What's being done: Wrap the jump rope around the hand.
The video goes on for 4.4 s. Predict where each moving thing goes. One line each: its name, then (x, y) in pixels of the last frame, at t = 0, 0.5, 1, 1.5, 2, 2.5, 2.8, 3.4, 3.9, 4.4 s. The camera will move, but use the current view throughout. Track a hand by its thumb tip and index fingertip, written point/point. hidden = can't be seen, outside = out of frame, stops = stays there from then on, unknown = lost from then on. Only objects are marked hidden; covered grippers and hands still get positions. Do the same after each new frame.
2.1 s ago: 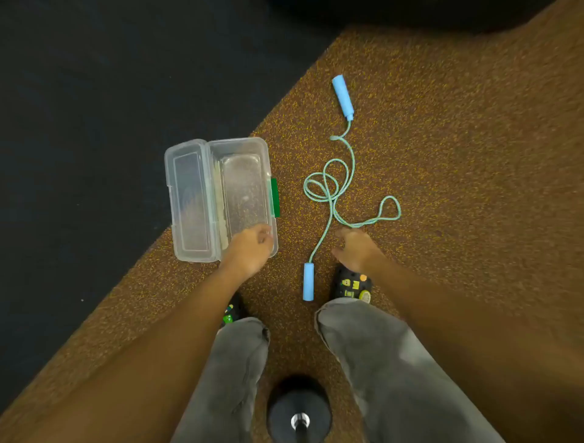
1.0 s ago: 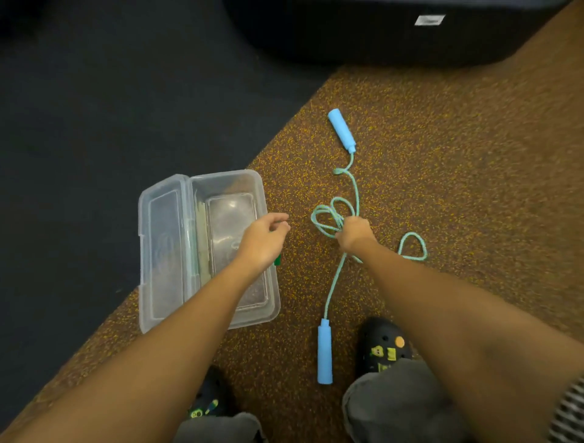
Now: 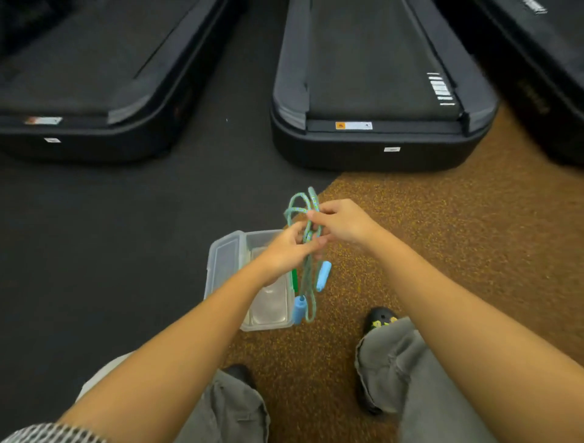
green jump rope with blue handles: (308, 239) (330, 204) (283, 255) (279, 254) (308, 220) (306, 220) (319, 210) (338, 210) (301, 257) (283, 248)
left hand: (327, 239)/(323, 230) (344, 198)/(340, 214) (274, 188)/(268, 213) (263, 192)/(287, 207) (267, 245)/(272, 244) (308, 251)/(302, 239) (291, 226)/(298, 237) (257, 201)/(265, 222) (274, 215)/(283, 226) (288, 204)/(304, 216)
right hand: (304, 213)/(312, 228) (343, 188)/(351, 214) (283, 224)/(293, 198) (257, 240)/(267, 248) (293, 193)/(291, 198) (297, 195)/(296, 194) (309, 201)/(309, 197) (343, 204)/(350, 201) (331, 199)/(333, 201) (303, 223)/(285, 215)

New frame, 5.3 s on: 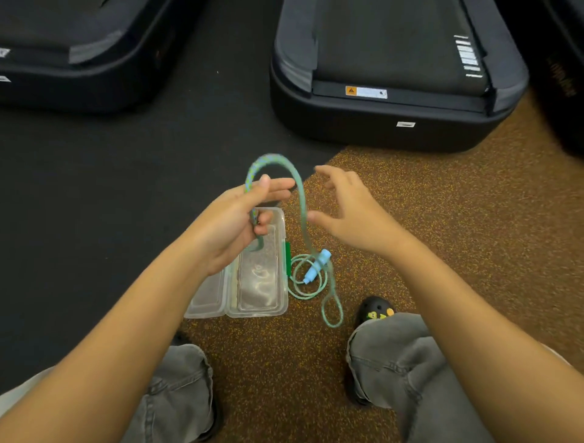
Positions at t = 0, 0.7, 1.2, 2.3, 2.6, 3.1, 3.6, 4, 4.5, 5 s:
green jump rope with blue handles: (303, 228) (282, 243) (296, 241) (278, 271) (281, 248) (264, 247) (292, 247) (279, 238) (270, 228) (267, 231)
left hand: (272, 179)/(297, 186) (263, 166)/(290, 171) (296, 190)/(326, 223) (294, 195)/(335, 179) (274, 181)/(312, 177) (272, 182)/(298, 186) (314, 195)/(321, 268) (264, 160)/(272, 191) (264, 178)/(287, 175) (264, 176)/(279, 180)
right hand: (303, 212)/(313, 166) (282, 263)/(283, 275) (291, 203)/(290, 216) (281, 226)/(267, 230) (280, 228)/(281, 244) (269, 233)/(273, 235) (281, 228)/(305, 220) (281, 209)/(297, 230) (279, 232)/(274, 229) (276, 230)/(286, 231)

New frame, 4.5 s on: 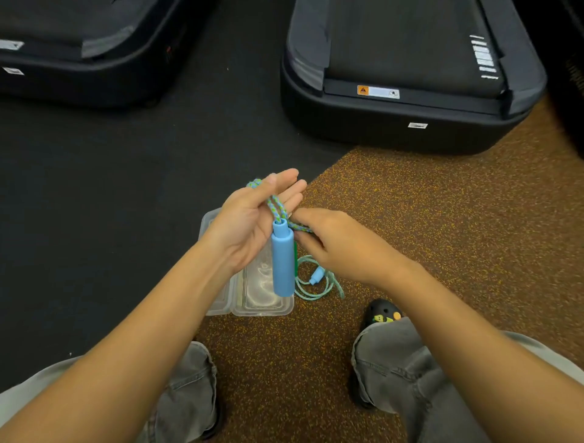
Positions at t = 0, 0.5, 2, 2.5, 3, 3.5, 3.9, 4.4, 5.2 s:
green jump rope with blue handles: (282, 228) (280, 231) (283, 222) (290, 250) (290, 257) (280, 221) (290, 253) (294, 258) (284, 251)
left hand: (278, 177)/(300, 175) (279, 175)/(293, 180) (260, 158)/(309, 165) (312, 193)/(341, 235) (304, 192)/(294, 222) (284, 186)/(294, 170) (308, 191)/(340, 254) (305, 183)/(283, 220) (306, 190)/(334, 248)
right hand: (291, 232)/(286, 229) (289, 231)/(298, 232) (297, 226)/(300, 224) (292, 240)/(301, 229) (307, 200)/(304, 208) (295, 235)/(298, 241) (291, 232)/(305, 233) (304, 206)/(310, 219) (288, 231)/(300, 228)

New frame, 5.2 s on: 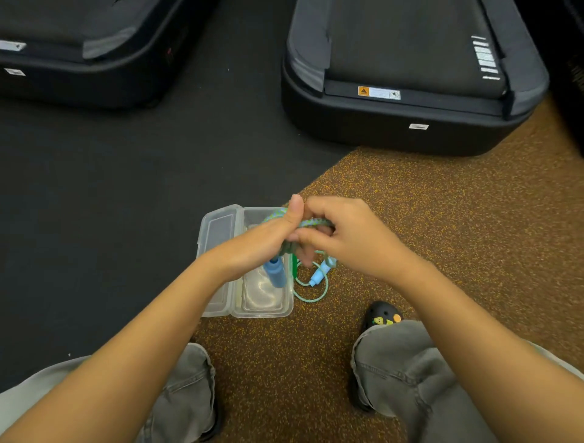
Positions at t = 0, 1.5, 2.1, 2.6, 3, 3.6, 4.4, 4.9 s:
green jump rope with blue handles: (281, 254) (295, 248) (284, 222) (294, 250) (296, 261) (283, 235) (290, 243) (284, 220)
left hand: (303, 192)/(332, 251) (306, 192)/(335, 253) (272, 173)/(307, 170) (307, 194)/(322, 259) (311, 192)/(296, 235) (268, 184)/(301, 200) (282, 166)/(286, 208) (280, 169)/(295, 170)
right hand: (285, 233)/(297, 230) (299, 211)/(305, 222) (299, 243)/(314, 254) (303, 237)/(314, 252) (326, 198)/(326, 223) (296, 254)/(307, 261) (308, 207)/(324, 231) (294, 251)/(306, 254)

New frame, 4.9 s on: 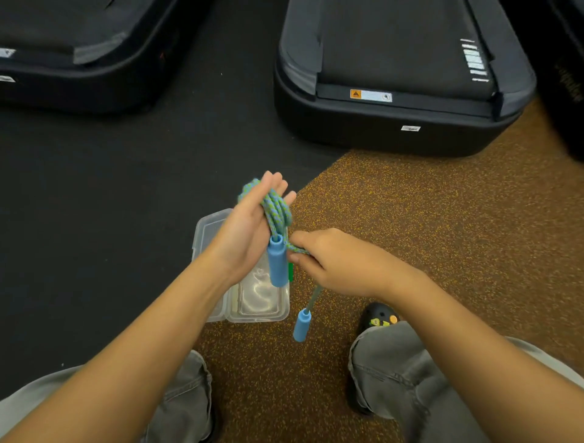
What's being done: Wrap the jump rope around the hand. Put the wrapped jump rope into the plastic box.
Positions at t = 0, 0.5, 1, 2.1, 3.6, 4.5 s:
green jump rope with blue handles: (276, 224) (283, 251) (264, 219) (294, 262) (295, 240) (322, 213)
left hand: (271, 173)/(287, 174) (313, 205)/(333, 255) (241, 159)/(296, 168) (319, 229)/(324, 262) (299, 184)/(306, 226) (315, 231)/(315, 226)
right hand: (287, 255)/(300, 258) (306, 221)/(328, 221) (296, 236)/(312, 262) (297, 214)/(301, 215) (287, 209)/(291, 197) (332, 169)/(322, 177)

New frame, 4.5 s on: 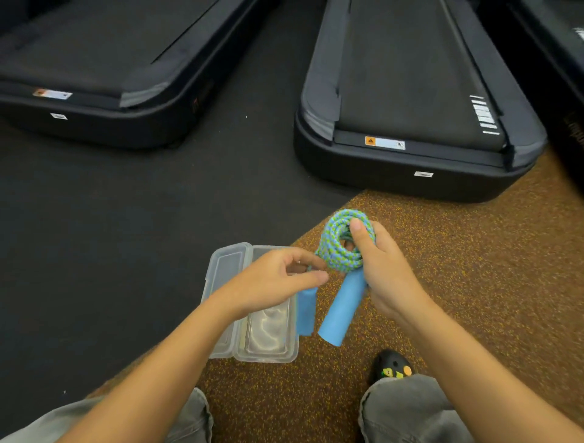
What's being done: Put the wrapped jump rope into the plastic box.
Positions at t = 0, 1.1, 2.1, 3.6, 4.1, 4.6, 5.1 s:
green jump rope with blue handles: (339, 260) (309, 258) (303, 268) (265, 275) (269, 297) (266, 302) (267, 304)
left hand: (333, 279)/(331, 272) (320, 252)/(328, 259) (304, 240)/(309, 236) (282, 322)/(268, 305) (283, 321)/(272, 322) (278, 319)/(272, 322) (279, 325)/(267, 325)
right hand: (350, 218)/(340, 226) (312, 256)/(318, 240) (289, 263)/(284, 259) (261, 253)/(261, 257) (264, 282)/(273, 278) (261, 288)/(271, 283) (265, 287)/(272, 279)

